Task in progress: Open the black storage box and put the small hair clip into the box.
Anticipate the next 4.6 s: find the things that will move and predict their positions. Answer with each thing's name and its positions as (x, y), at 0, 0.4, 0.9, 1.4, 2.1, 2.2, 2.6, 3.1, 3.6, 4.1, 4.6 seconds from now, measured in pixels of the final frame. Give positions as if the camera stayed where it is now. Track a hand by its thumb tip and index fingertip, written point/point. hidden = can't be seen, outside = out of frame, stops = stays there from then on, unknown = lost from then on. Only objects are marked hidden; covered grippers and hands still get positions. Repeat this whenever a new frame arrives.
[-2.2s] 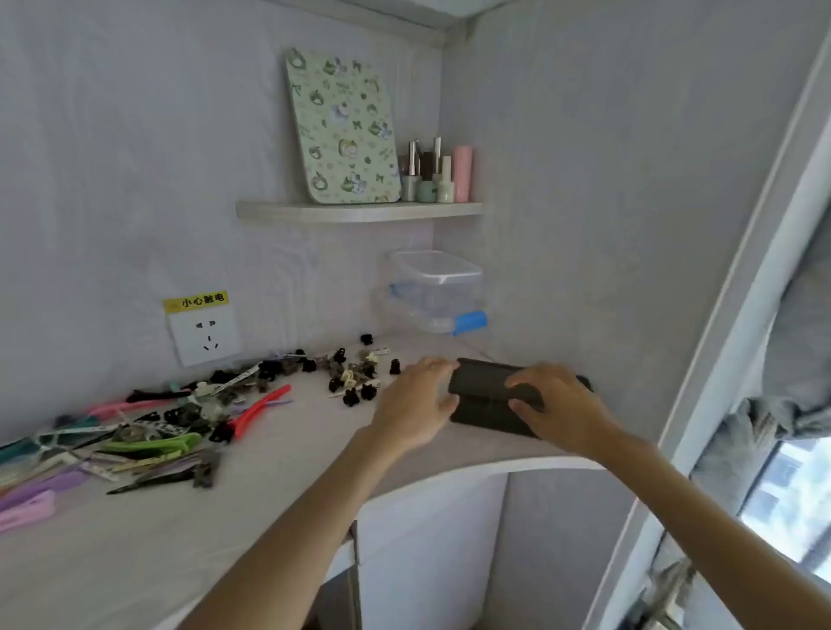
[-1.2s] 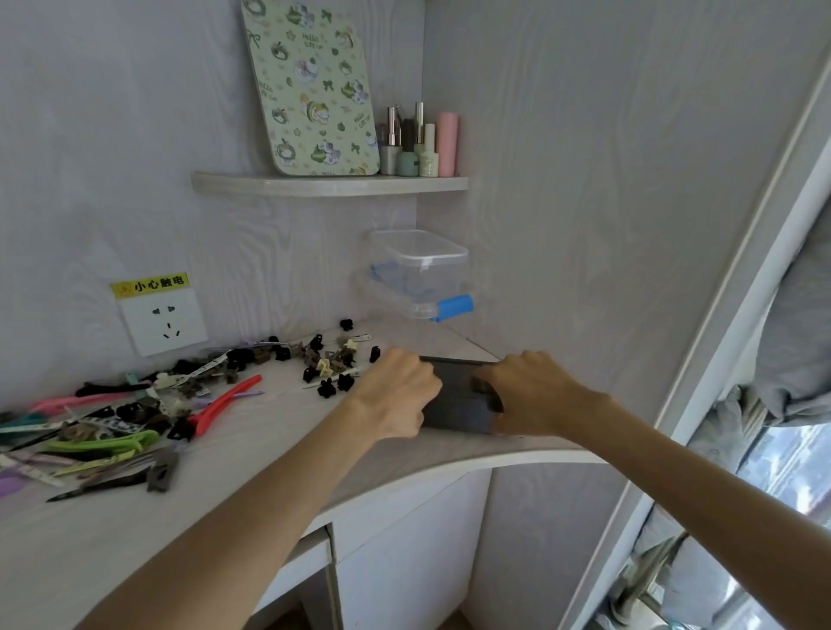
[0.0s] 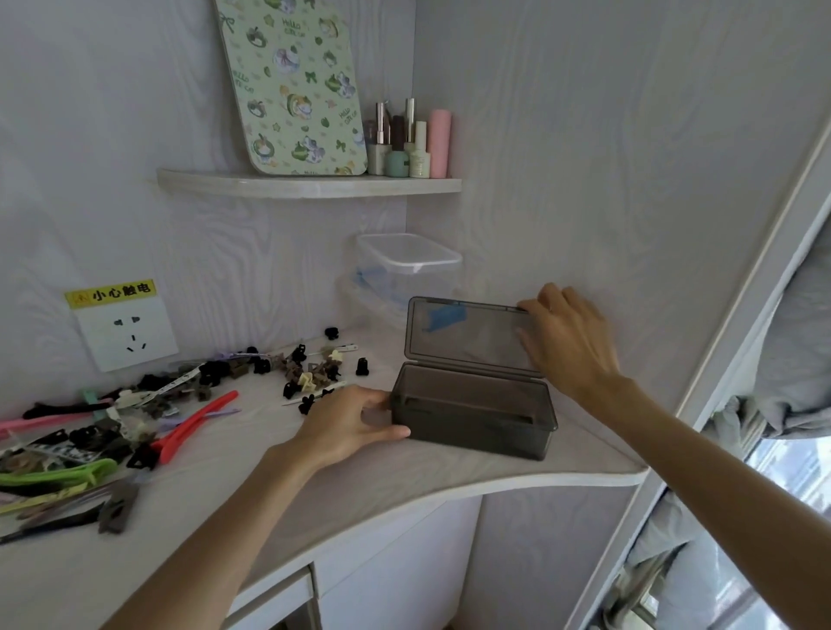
small cream square hair clip: (306, 383) (306, 383) (306, 383) (306, 383) (306, 383) (306, 383) (305, 385) (339, 346) (415, 412) stops
small black claw clip: hidden hidden hidden hidden (266, 395) (269, 378) (293, 390) (329, 351) (381, 383) (433, 415) (433, 415)
small black claw clip: (329, 398) (329, 398) (329, 398) (329, 398) (329, 398) (329, 398) (322, 395) (426, 360) (421, 409) stops
small brown claw clip: hidden hidden hidden hidden hidden hidden hidden hidden hidden (291, 375) (273, 383)
left hand: (413, 430)/(413, 403) (411, 420)/(418, 385) (399, 431)/(402, 402) (351, 412)/(349, 364) (277, 393)/(279, 378) (278, 376)/(279, 359) (311, 384)/(307, 372) (342, 357)/(339, 335) (309, 366)/(320, 349) (291, 361)/(305, 356) (273, 402)/(286, 374)
right hand: (532, 336)/(533, 319) (555, 329)/(544, 324) (510, 321)/(489, 295) (462, 349)/(451, 311) (354, 382)/(349, 383) (355, 379)/(348, 383) (320, 396)/(321, 380) (421, 376)/(413, 364) (398, 365)/(373, 355) (309, 368)/(327, 340) (299, 368)/(295, 349)

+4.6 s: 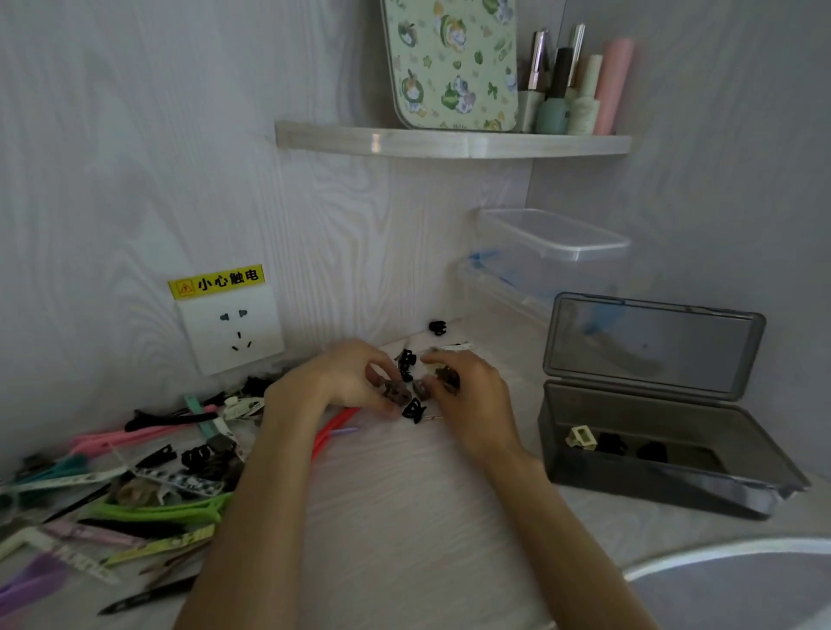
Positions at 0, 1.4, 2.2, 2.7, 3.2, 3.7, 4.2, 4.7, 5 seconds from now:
small brown claw clip: (393, 391) (586, 443) hidden hidden hidden hidden hidden hidden hidden
small dark brown claw clip: (447, 378) (647, 422) hidden hidden hidden hidden hidden hidden hidden
small black claw clip: (406, 360) (406, 360) (406, 360) (401, 372) (511, 381) hidden hidden hidden hidden
small dark claw clip: hidden hidden (424, 393) (456, 383) (651, 398) hidden hidden hidden hidden
small black flower claw clip: (438, 327) (438, 327) (438, 327) (438, 327) (438, 327) (438, 327) (438, 327) (426, 337) (419, 343)
small black claw clip: hidden hidden hidden hidden hidden hidden (330, 367) (326, 375) (351, 388)
left hand: (399, 416)/(404, 380) (611, 435)/(617, 370) (383, 374)/(393, 373) (413, 382)/(421, 369) (525, 396)/(531, 390) (416, 363)/(431, 346) (346, 371)/(348, 356) (348, 379)/(353, 375) (371, 402)/(372, 381)
right hand: (428, 376)/(421, 351) (644, 437)/(612, 398) (420, 397)/(417, 374) (439, 382)/(431, 365) (631, 418)/(612, 387) (580, 378)/(544, 353) (426, 357)/(423, 350) (432, 322)/(438, 329) (414, 342)/(423, 343)

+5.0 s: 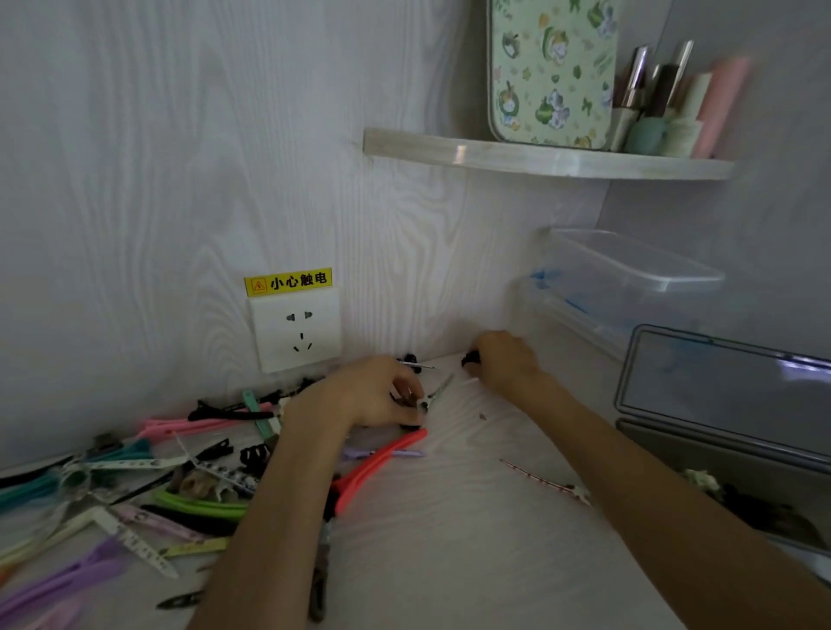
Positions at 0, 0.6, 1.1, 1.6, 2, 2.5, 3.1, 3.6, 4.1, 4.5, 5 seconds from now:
black translucent storage box: (734, 468) (734, 468) (734, 468) (734, 468) (734, 468) (734, 468) (734, 468) (611, 484) (510, 416) (495, 415) (495, 415)
small black flower claw clip: (471, 359) (619, 415) (743, 496) hidden hidden hidden hidden hidden hidden hidden hidden
black openwork claw clip: hidden hidden (377, 405) (377, 405) (372, 423) (426, 395) (736, 495) hidden hidden hidden hidden
small gray-brown claw clip: hidden hidden hidden (339, 417) (311, 427) (316, 392) hidden hidden hidden hidden hidden
left hand: (426, 418)/(426, 395) (435, 432)/(430, 408) (696, 483)/(690, 419) (336, 444)/(343, 403) (312, 456)/(321, 420) (332, 395)/(329, 379) (710, 481)/(671, 427) (540, 481)/(527, 436) (483, 423)/(450, 378) (355, 385)/(368, 372) (307, 414)/(337, 376)
right hand: (468, 358)/(475, 360) (608, 432)/(593, 408) (777, 498)/(740, 465) (421, 409)/(407, 380) (345, 430)/(343, 406) (397, 404)/(402, 379) (768, 501)/(735, 418) (670, 503)/(629, 449) (561, 410)/(549, 369) (402, 368)/(366, 362) (401, 362)/(400, 354)

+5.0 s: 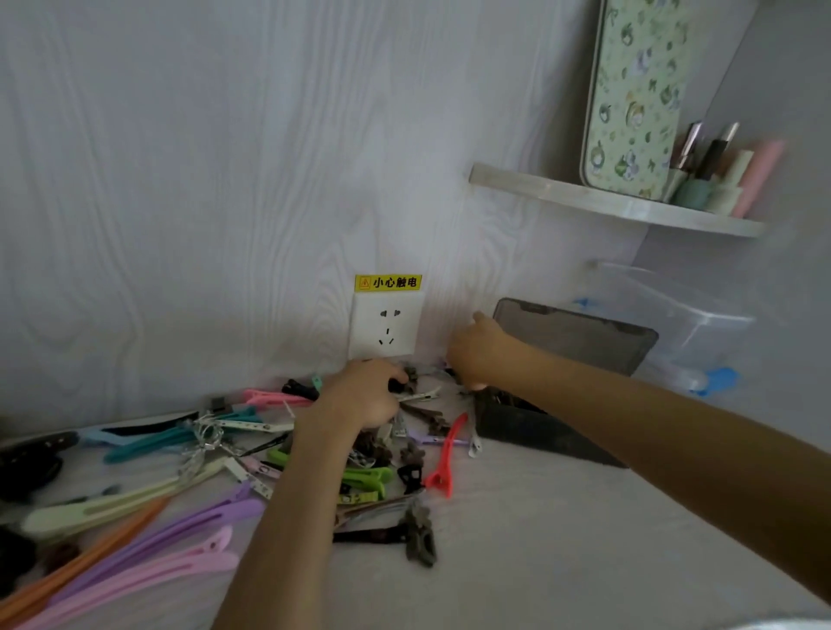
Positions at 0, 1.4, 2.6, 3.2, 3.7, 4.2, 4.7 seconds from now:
small black claw clip: hidden hidden hidden hidden (436, 396) (418, 418) (528, 382)
left hand: (386, 401)/(409, 372) (457, 407)/(459, 388) (552, 381)/(518, 401) (359, 427)/(362, 427) (403, 428)/(398, 413) (434, 475)/(407, 453) (442, 425)/(436, 427)
right hand: (468, 365)/(462, 359) (517, 387)/(506, 398) (571, 407)/(546, 390) (434, 377)/(422, 369) (445, 398)/(433, 387) (426, 419)/(411, 408) (529, 394)/(517, 368)

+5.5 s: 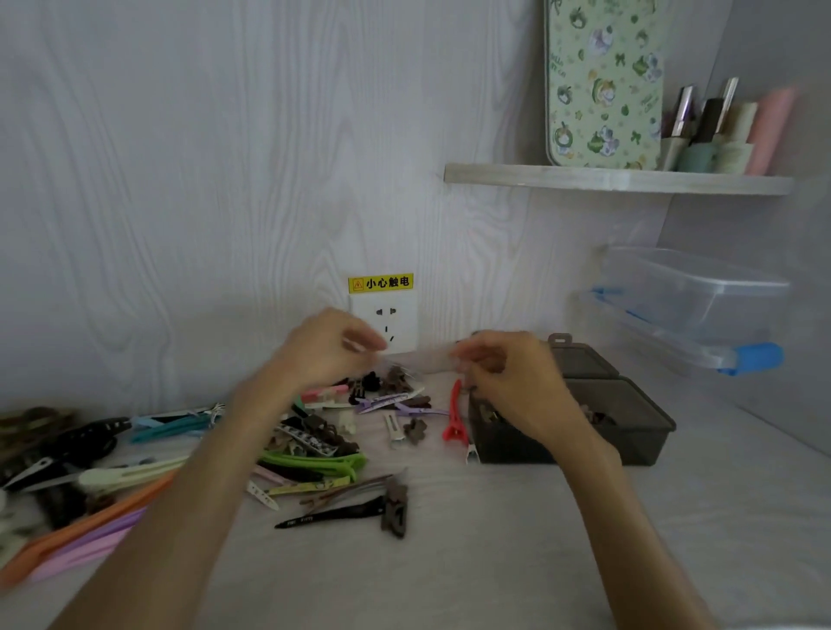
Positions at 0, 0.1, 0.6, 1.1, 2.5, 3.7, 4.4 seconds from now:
left hand: (384, 361)/(390, 348) (339, 389)/(350, 379) (340, 431)/(342, 413) (348, 377)/(366, 361) (350, 400)/(357, 381) (455, 377)/(456, 344) (319, 405)/(325, 390)
right hand: (463, 363)/(446, 350) (423, 418)/(410, 407) (396, 369)/(381, 355) (376, 397)/(375, 390) (395, 388)/(389, 383) (547, 371)/(524, 358) (337, 415)/(327, 404)

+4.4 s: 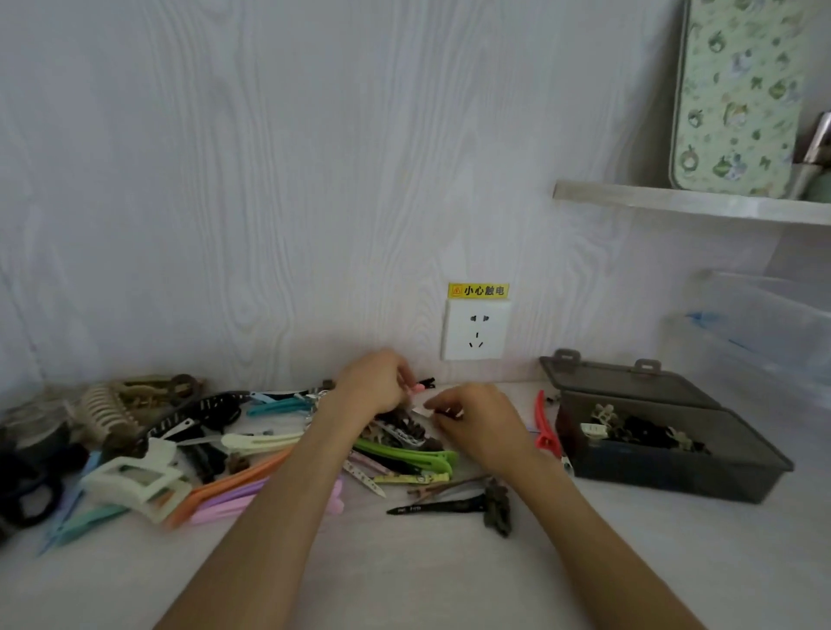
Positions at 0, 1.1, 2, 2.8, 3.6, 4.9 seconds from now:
small dark hair clip: hidden (403, 418) (486, 354) hidden hidden hidden
left hand: (411, 401)/(415, 387) (405, 432)/(418, 407) (485, 355)/(485, 343) (412, 414)/(418, 399) (378, 443)/(381, 422) (649, 418)/(641, 403)
right hand: (431, 413)/(420, 401) (424, 450)/(398, 427) (556, 411)/(563, 392) (514, 413)/(486, 408) (399, 404)/(379, 392) (680, 428)/(650, 403)

